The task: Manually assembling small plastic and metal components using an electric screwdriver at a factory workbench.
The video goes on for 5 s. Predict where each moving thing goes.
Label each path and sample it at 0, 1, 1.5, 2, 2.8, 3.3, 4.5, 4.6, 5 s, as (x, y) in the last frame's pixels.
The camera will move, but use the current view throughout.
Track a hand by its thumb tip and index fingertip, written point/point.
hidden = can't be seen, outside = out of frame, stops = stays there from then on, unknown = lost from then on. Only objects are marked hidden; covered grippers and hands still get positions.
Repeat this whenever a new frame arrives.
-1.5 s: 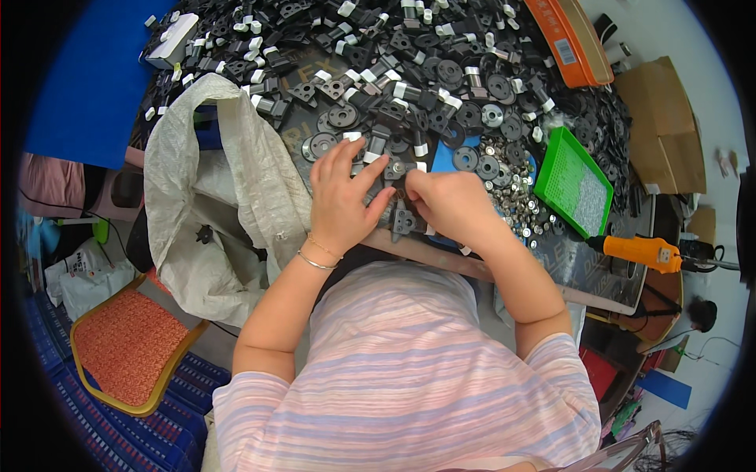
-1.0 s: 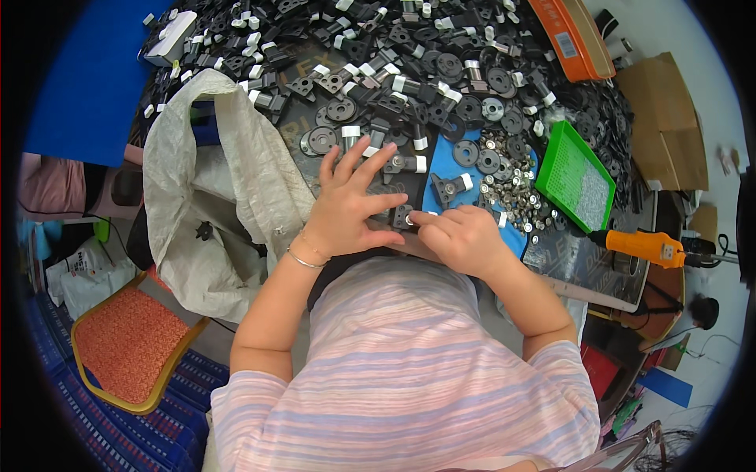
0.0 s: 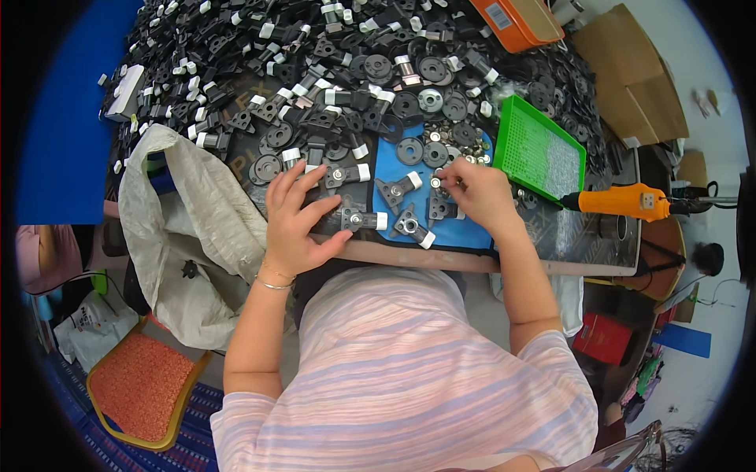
black plastic disc: (436, 155) (436, 155) (436, 155) (436, 155) (436, 155) (436, 155) (435, 155) (436, 155) (404, 188)
small metal washer: (436, 182) (441, 180) (446, 196) (438, 208) stops
small metal washer: hidden hidden hidden hidden (435, 178) (410, 223) stops
right hand: (449, 182)/(455, 179) (450, 183)/(456, 175) (451, 202)/(463, 196) (445, 206)/(460, 201) (442, 181)/(449, 175) (417, 222)/(432, 207) (440, 170)/(441, 145) (440, 169)/(439, 142) (416, 206)/(397, 167)

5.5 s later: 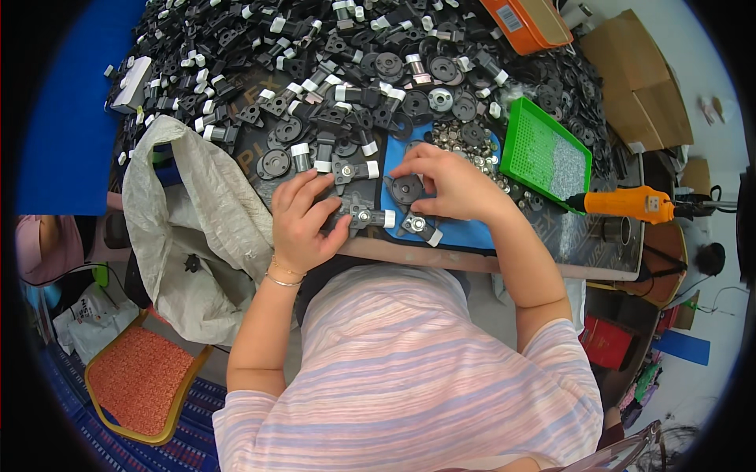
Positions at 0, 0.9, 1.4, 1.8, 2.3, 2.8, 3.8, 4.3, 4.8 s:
black plastic disc: (416, 149) (420, 152) (422, 149) (362, 172) (352, 172) stops
black plastic disc: (461, 160) (461, 160) (461, 160) (461, 160) (461, 160) (462, 162) (466, 170) (452, 204) (449, 208)
right hand: (419, 210)/(395, 176) (420, 170)/(417, 137) (421, 167)/(426, 136) (370, 189)/(357, 148) (367, 190)/(355, 154) (455, 176)/(457, 151) (458, 191)/(468, 155) (436, 226)/(461, 187) (437, 230)/(448, 189)

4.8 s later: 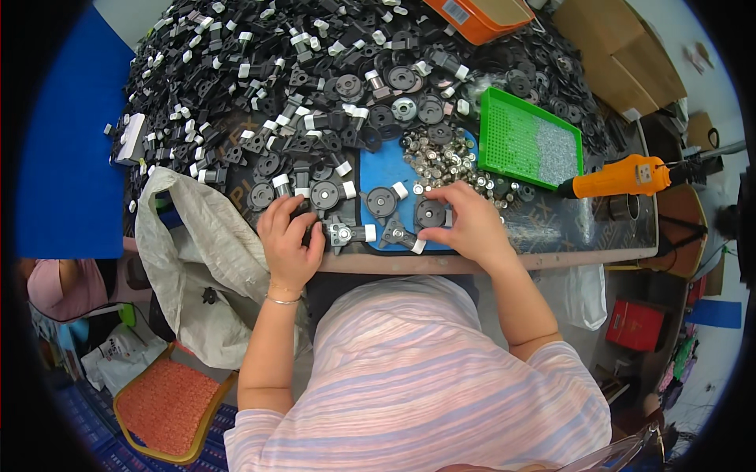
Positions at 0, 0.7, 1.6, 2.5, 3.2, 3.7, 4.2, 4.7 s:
black plastic disc: (439, 133) (439, 133) (438, 133) (435, 158) (399, 231) (397, 232) stops
right hand: (425, 237)/(429, 195) (437, 150)/(454, 132) (435, 150)/(447, 118) (437, 172)/(441, 144) (416, 249)/(387, 212) (407, 250)/(391, 211) (438, 188)/(441, 163) (412, 126)/(413, 97)

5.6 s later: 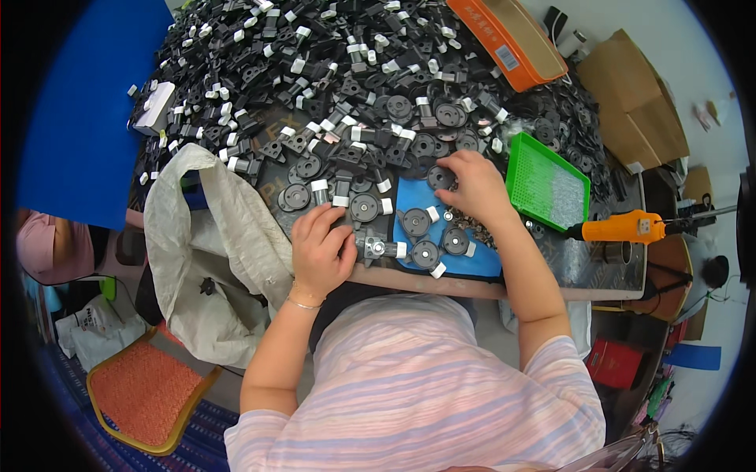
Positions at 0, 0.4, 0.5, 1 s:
black plastic disc: (441, 178) (380, 245) stops
right hand: (442, 193)/(443, 164) (382, 266)/(389, 233) (380, 267)/(389, 235) (421, 253)/(439, 224)

